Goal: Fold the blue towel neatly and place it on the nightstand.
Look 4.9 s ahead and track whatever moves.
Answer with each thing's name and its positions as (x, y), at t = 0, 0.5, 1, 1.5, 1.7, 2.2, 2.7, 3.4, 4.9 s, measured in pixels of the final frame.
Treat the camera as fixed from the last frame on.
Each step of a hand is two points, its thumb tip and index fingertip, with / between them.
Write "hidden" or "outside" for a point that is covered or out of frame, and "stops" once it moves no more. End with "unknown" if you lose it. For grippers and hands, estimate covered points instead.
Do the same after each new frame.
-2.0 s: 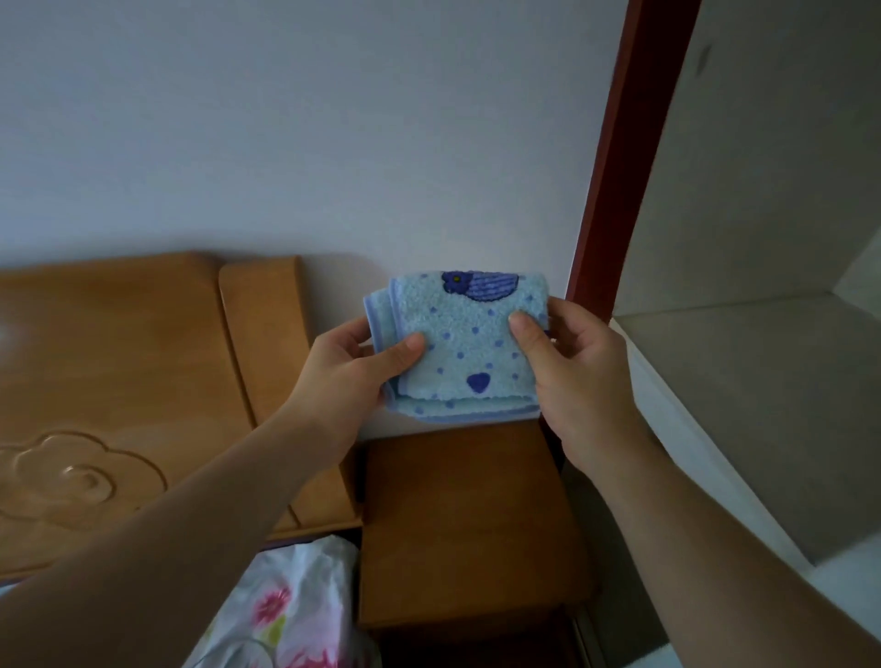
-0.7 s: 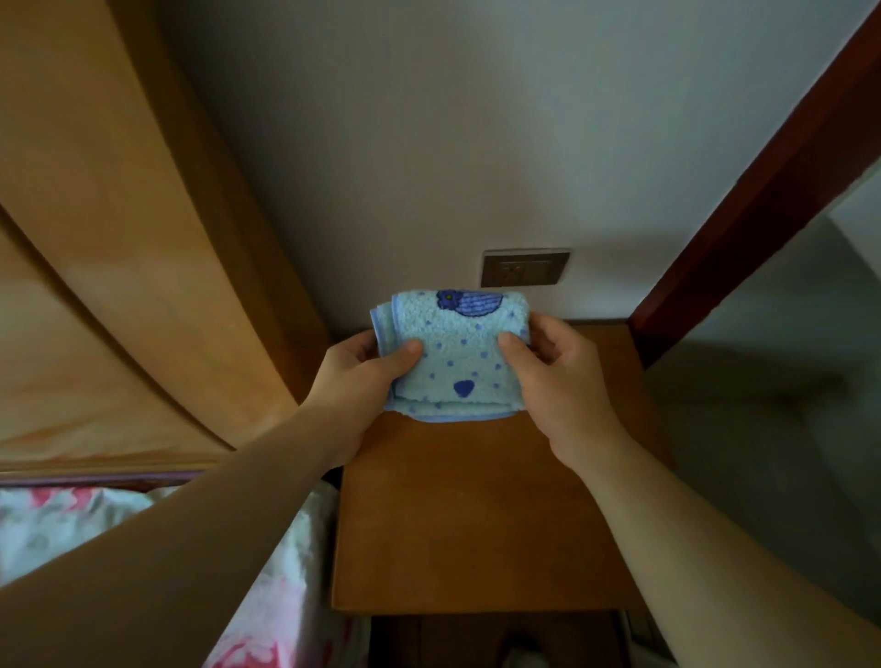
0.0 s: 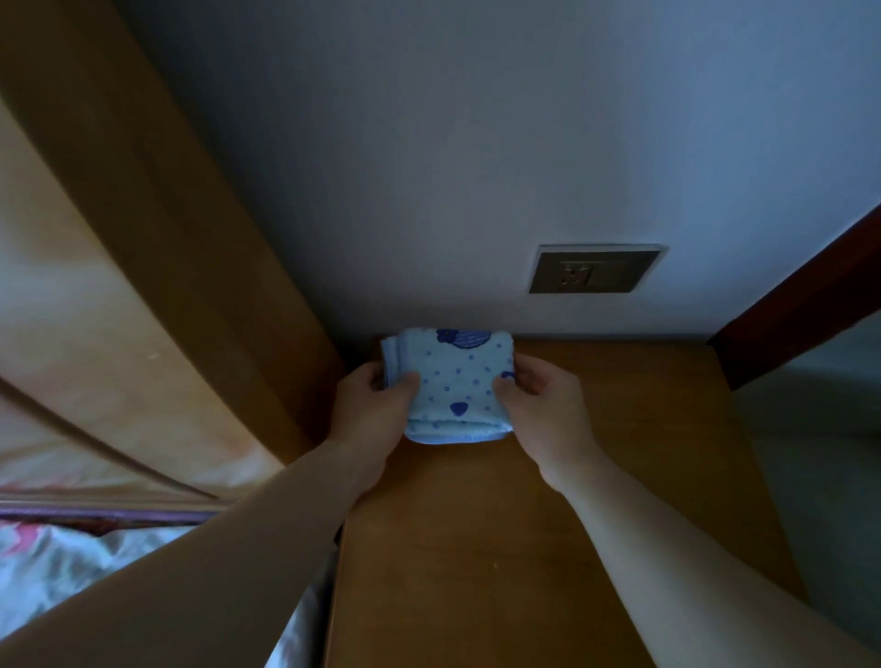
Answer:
left hand: (413, 371)/(408, 363) (414, 377)/(409, 366) (412, 378)/(401, 370) (431, 332)/(402, 320) (442, 274)/(407, 255) unknown
right hand: (498, 380)/(492, 355) (492, 386)/(482, 368) (488, 383)/(485, 366) (490, 345)/(518, 313) (527, 289)/(566, 246) unknown

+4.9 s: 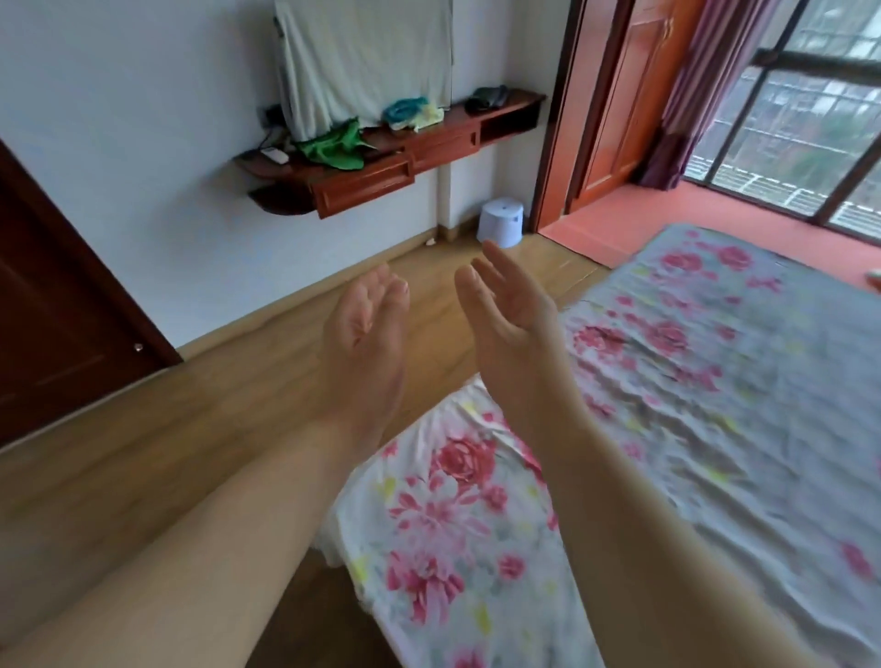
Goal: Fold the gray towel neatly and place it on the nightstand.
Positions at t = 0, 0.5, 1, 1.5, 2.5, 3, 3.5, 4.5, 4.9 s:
left hand: (397, 279)/(383, 256) (220, 174)/(226, 168) (263, 106)/(268, 104) (272, 73)/(279, 72) (386, 54)/(388, 53) (403, 49)/(403, 49) (427, 37)/(426, 39) (476, 81)/(472, 81) (476, 102)/(474, 96)
right hand: (463, 270)/(486, 239) (269, 173)/(300, 160) (291, 105)/(300, 91) (299, 75)/(321, 72) (404, 49)/(416, 47) (421, 45)/(431, 44) (441, 35)/(448, 34) (484, 78)/(487, 74) (480, 97)/(484, 90)

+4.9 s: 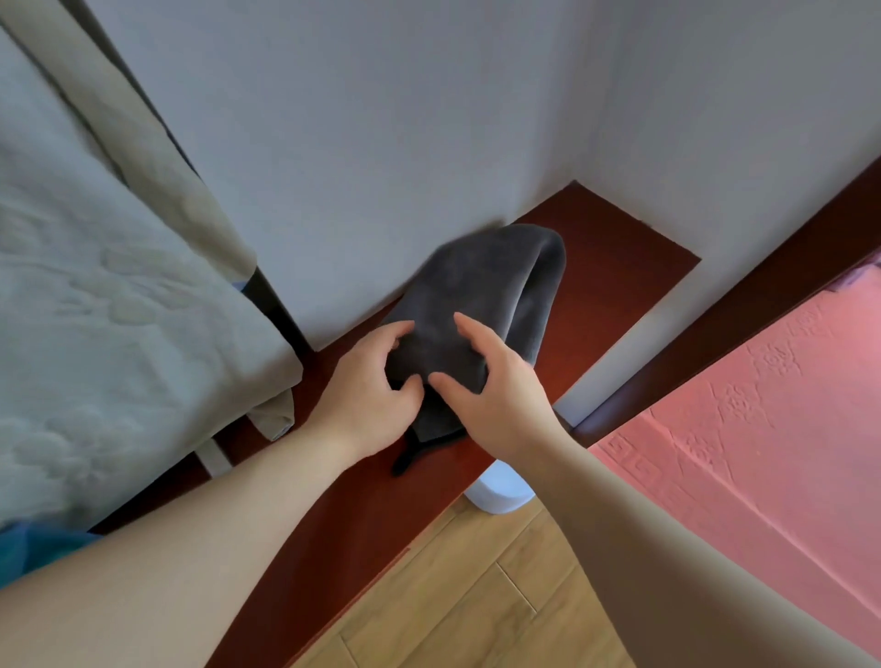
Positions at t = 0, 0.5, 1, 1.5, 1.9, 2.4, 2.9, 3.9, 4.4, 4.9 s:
gray and yellow towel: (475, 314) (475, 308) (502, 268) (543, 25) outside (454, 113) (563, 87) outside outside (739, 5)
left hand: (418, 374)/(413, 320) (403, 351)/(419, 341) (414, 136)/(438, 135) unknown
right hand: (433, 373)/(458, 309) (473, 357)/(457, 338) (602, 181)/(572, 155) outside outside outside outside unknown

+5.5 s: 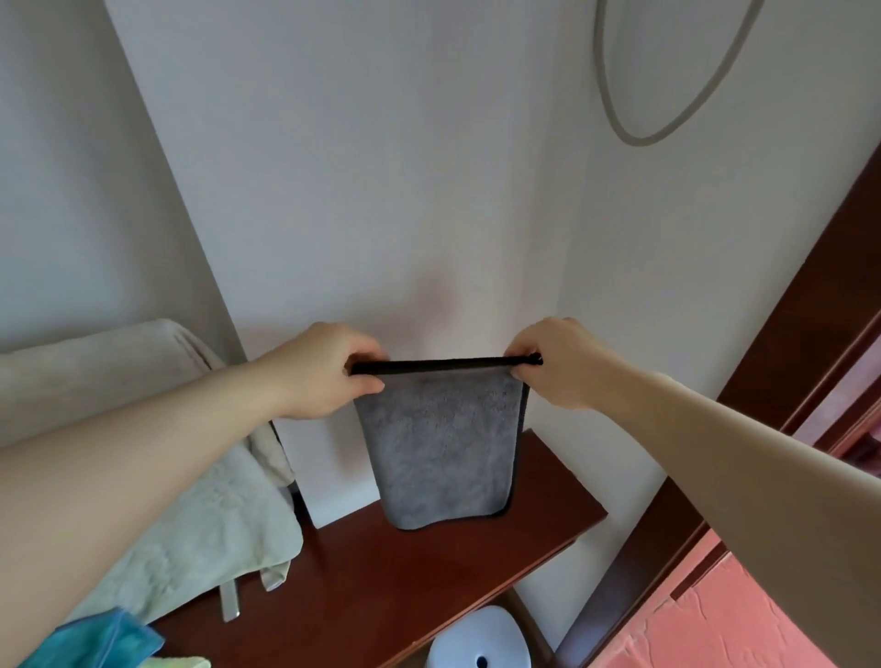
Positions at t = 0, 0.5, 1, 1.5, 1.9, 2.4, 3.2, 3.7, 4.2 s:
gray and yellow towel: (443, 441) (441, 449) (446, 450) (437, 641) (442, 617) (440, 598) (437, 573) (428, 524) (429, 530)
left hand: (381, 387)/(390, 373) (385, 382)/(379, 387) (388, 423)/(377, 427) (371, 647)/(366, 651) (382, 569)/(385, 572) (386, 541)/(385, 535) (397, 529)/(392, 530) (423, 522)/(421, 496) (427, 538)/(418, 499)
right hand: (519, 364)/(503, 363) (511, 384)/(508, 387) (520, 412)/(513, 413) (510, 618)/(502, 623) (507, 571)/(501, 574) (492, 551)/(488, 544) (481, 532)/(488, 528) (434, 511)/(434, 481) (436, 523)/(442, 490)

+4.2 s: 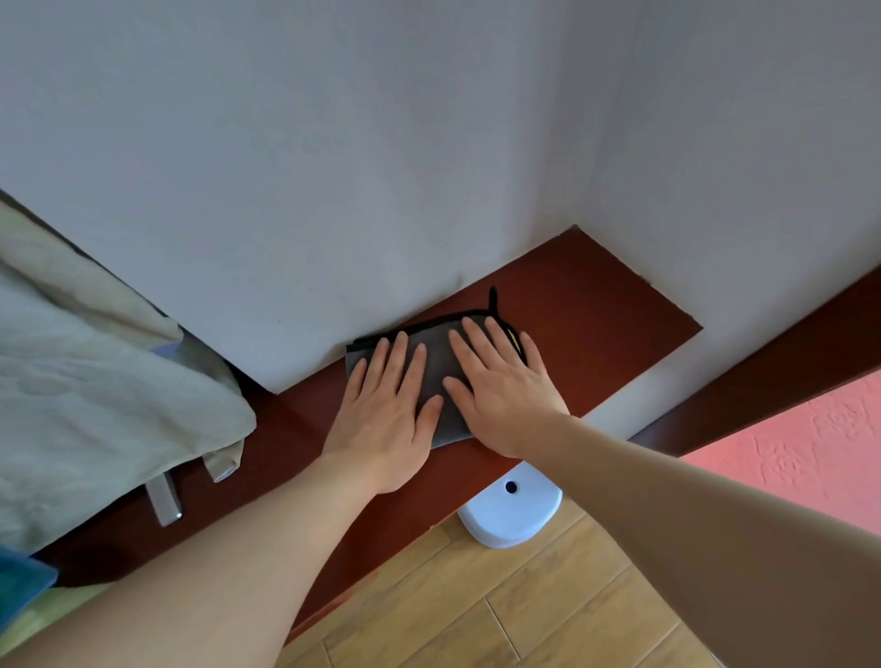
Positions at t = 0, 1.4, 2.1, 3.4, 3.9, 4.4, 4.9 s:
gray and yellow towel: (438, 379) (436, 394) (455, 393) (360, 352) hidden hidden hidden
left hand: (435, 391)/(417, 338) (402, 405)/(350, 361) (377, 384)/(373, 385) (197, 392)/(235, 369) unknown
right hand: (447, 369)/(451, 322) (470, 378)/(505, 320) (530, 352)/(532, 354) (465, 255)/(446, 268) unknown

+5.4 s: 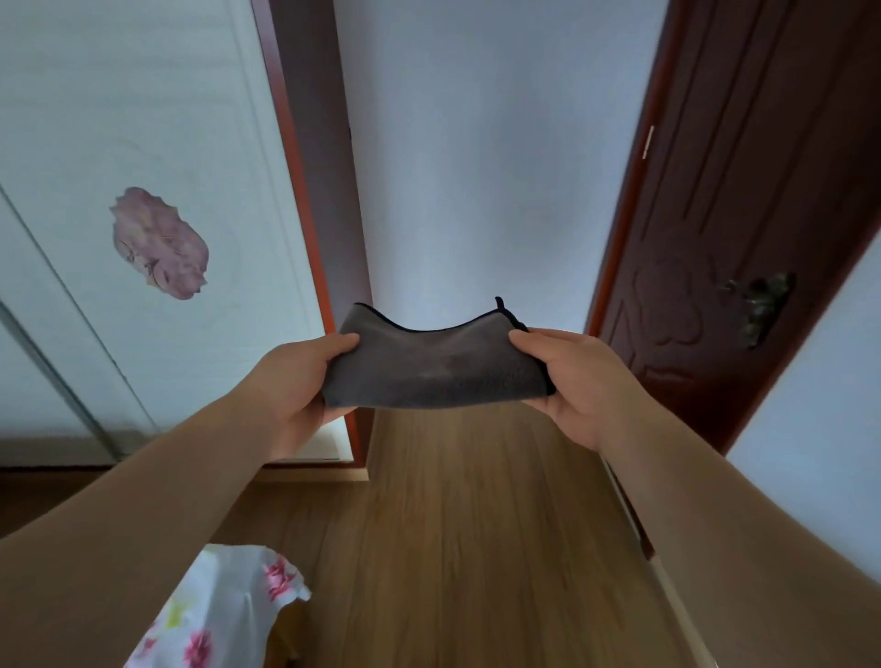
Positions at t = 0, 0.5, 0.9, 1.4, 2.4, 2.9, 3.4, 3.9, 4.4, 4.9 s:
gray and yellow towel: (436, 365) (359, 256) (268, 237) (105, 241) outside outside outside outside outside outside
left hand: (356, 342)/(357, 339) (298, 242)/(305, 246) (212, 229)/(216, 236) (44, 238)/(45, 244) outside outside outside outside outside outside
right hand: (511, 338)/(509, 336) (405, 233)/(402, 231) (303, 214)/(298, 211) (147, 218)/(139, 214) outside outside outside outside outside outside

